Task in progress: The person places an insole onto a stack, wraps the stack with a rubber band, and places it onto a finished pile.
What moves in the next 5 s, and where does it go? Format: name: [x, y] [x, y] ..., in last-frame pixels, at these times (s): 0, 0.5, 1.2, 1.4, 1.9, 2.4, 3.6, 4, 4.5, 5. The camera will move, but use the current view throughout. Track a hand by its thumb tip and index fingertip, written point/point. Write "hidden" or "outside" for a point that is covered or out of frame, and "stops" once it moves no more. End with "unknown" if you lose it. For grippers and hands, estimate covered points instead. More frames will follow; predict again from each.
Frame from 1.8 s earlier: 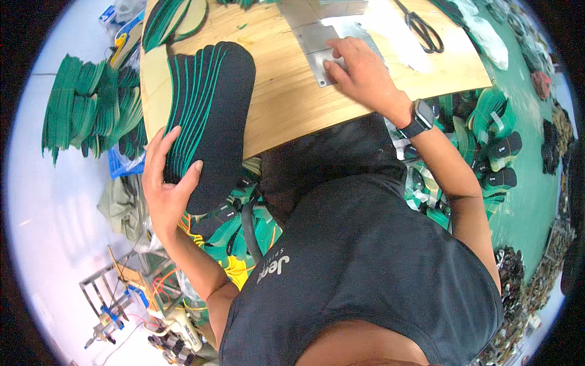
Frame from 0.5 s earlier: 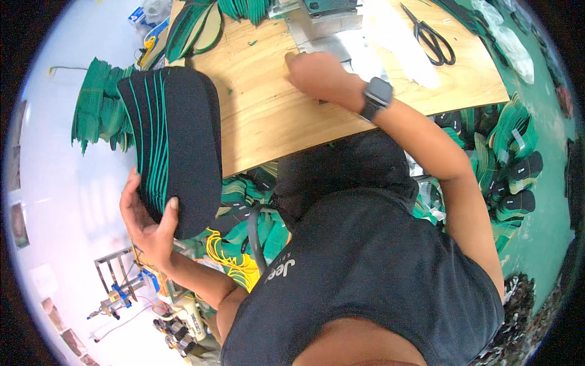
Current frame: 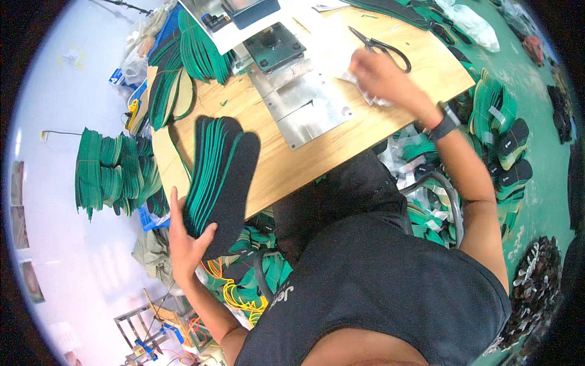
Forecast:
stack of black and green insoles: [219, 181] [250, 183] [270, 149] [272, 140] [278, 145] [275, 143] [270, 129] [271, 126] [270, 123] [253, 113]
left hand: [211, 227]/[178, 191] [233, 217]/[219, 166] [243, 176]/[217, 143] [237, 169]/[216, 141] [245, 175]/[219, 144] [228, 156]/[210, 137] [237, 173]/[198, 139] [230, 170]/[201, 143] [238, 165]/[194, 136] [229, 149]/[186, 131]
right hand: [349, 68]/[349, 70] [298, 183]/[249, 131] [320, 139]/[300, 101] [325, 135]/[302, 97] [333, 134]/[319, 92] [322, 108]/[321, 92] [328, 113]/[317, 78] [326, 114]/[321, 81] [332, 106]/[321, 75] [313, 90]/[309, 71]

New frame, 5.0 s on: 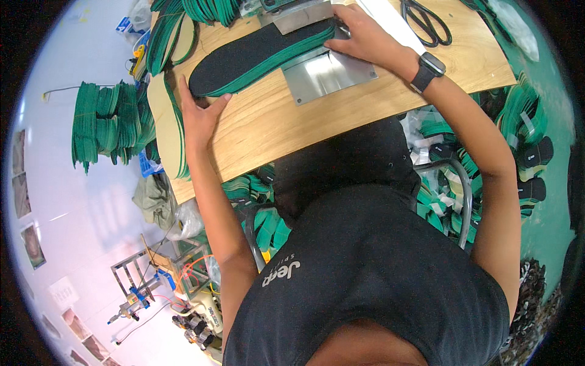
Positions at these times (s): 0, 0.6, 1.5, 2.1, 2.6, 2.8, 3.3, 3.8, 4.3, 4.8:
stack of black and green insoles: [261, 57] [267, 62] [263, 62] [264, 62] [265, 63] [267, 63] [267, 60] [267, 57] [263, 56] [272, 55]
left hand: [231, 95]/[186, 74] [223, 112]/[187, 102] [235, 100]/[185, 83] [212, 89]/[193, 77] [210, 75]/[201, 70] [216, 76]/[202, 69] [241, 100]/[192, 71] [237, 93]/[195, 70] [220, 81]/[190, 67] [204, 59]/[206, 58]
right hand: [335, 40]/[333, 18] [352, 18]/outside [327, 39]/[329, 10] [330, 45]/[330, 13] [327, 51]/[325, 17] [329, 54]/[328, 20] [328, 49]/[328, 15] [328, 43]/[326, 14] [329, 38]/[328, 7] [326, 42]/[329, 16]

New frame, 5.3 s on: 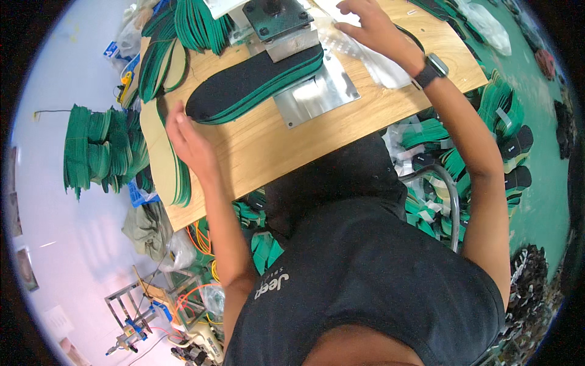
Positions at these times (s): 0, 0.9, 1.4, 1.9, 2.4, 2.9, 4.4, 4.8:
black scissors: [411, 38] [411, 38] [410, 35] [391, 118] [380, 140] [392, 180] [415, 40] [417, 36]
clear strip of printed transfer labels: [370, 53] [337, 138] [337, 133] [335, 141] [319, 156] [322, 156] [383, 179] [367, 160]
left hand: [179, 115]/[183, 102] [338, 115]/[348, 114] [335, 142]/[341, 139] [330, 150]/[338, 139] [322, 143]/[331, 147] [322, 145]/[333, 148] [372, 178]/[374, 174] [347, 154]/[349, 137]
right hand: [339, 24]/[339, 7] [381, 132]/[388, 126] [403, 31]/[411, 20] [373, 123]/[371, 105] [374, 176]/[379, 113] [407, 226]/[378, 155] [418, 45]/[422, 23] [369, 169]/[371, 169]

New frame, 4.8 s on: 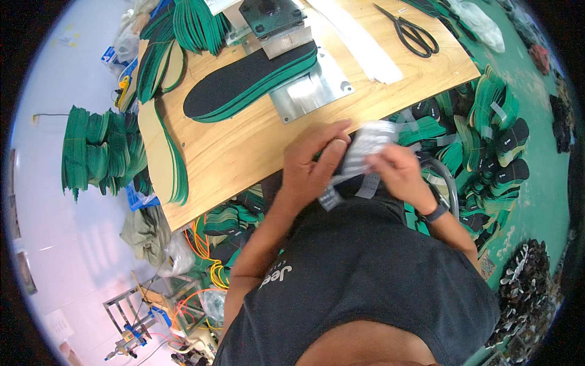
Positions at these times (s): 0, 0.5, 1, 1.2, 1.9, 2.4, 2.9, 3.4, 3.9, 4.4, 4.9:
clear strip of printed transfer labels: [364, 151] [432, 174] [435, 140] [431, 130] [325, 123] [323, 98] [319, 99] [319, 98] stops
left hand: [344, 144]/[346, 128] [307, 154]/[320, 121] [308, 154]/[320, 130] [317, 151]/[318, 127] [286, 103]/[287, 97] [273, 81]/[257, 52] [272, 88]/[258, 50] stops
right hand: [367, 161]/[369, 162] [446, 157]/[443, 165] [439, 140]/[442, 147] [436, 139]/[438, 139] [327, 115]/[330, 122] [323, 76]/[323, 86] [318, 72]/[317, 84] [315, 64]/[315, 78] stops

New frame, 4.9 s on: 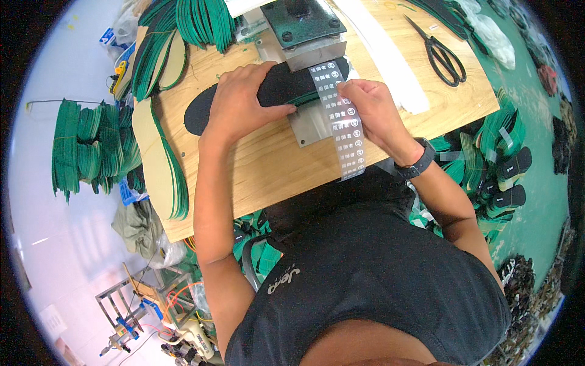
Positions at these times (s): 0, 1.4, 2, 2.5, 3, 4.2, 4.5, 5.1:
left hand: [286, 107]/[273, 63] [284, 99]/[271, 60] [283, 100]/[269, 60] [286, 100]/[272, 62] [287, 97]/[274, 59] [249, 86]/[253, 78] [255, 87]/[250, 86] [291, 99]/[267, 56]

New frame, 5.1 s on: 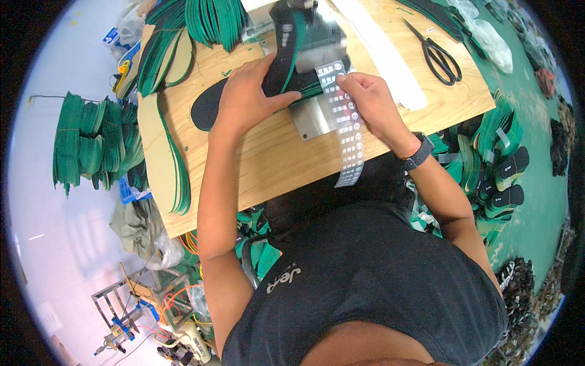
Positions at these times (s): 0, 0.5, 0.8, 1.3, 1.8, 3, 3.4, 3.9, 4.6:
clear strip of printed transfer labels: [345, 122] [350, 121] [345, 118] [344, 123] [344, 126] [372, 120] [351, 123] [345, 121] [346, 128]
left hand: [294, 95]/[272, 54] [254, 71]/[249, 54] [247, 70]/[247, 57] [252, 72]/[249, 60] [293, 94]/[278, 66] [291, 94]/[275, 55] [236, 63]/[239, 59] [250, 55]/[254, 58] [270, 64]/[264, 74]
right hand: [340, 78]/[339, 94] [347, 70]/[344, 81] [339, 76]/[337, 90] [336, 77]/[336, 96] [338, 74]/[335, 89] [384, 64]/[375, 71] [352, 66]/[349, 81] [337, 79]/[337, 95] [336, 76]/[336, 92]

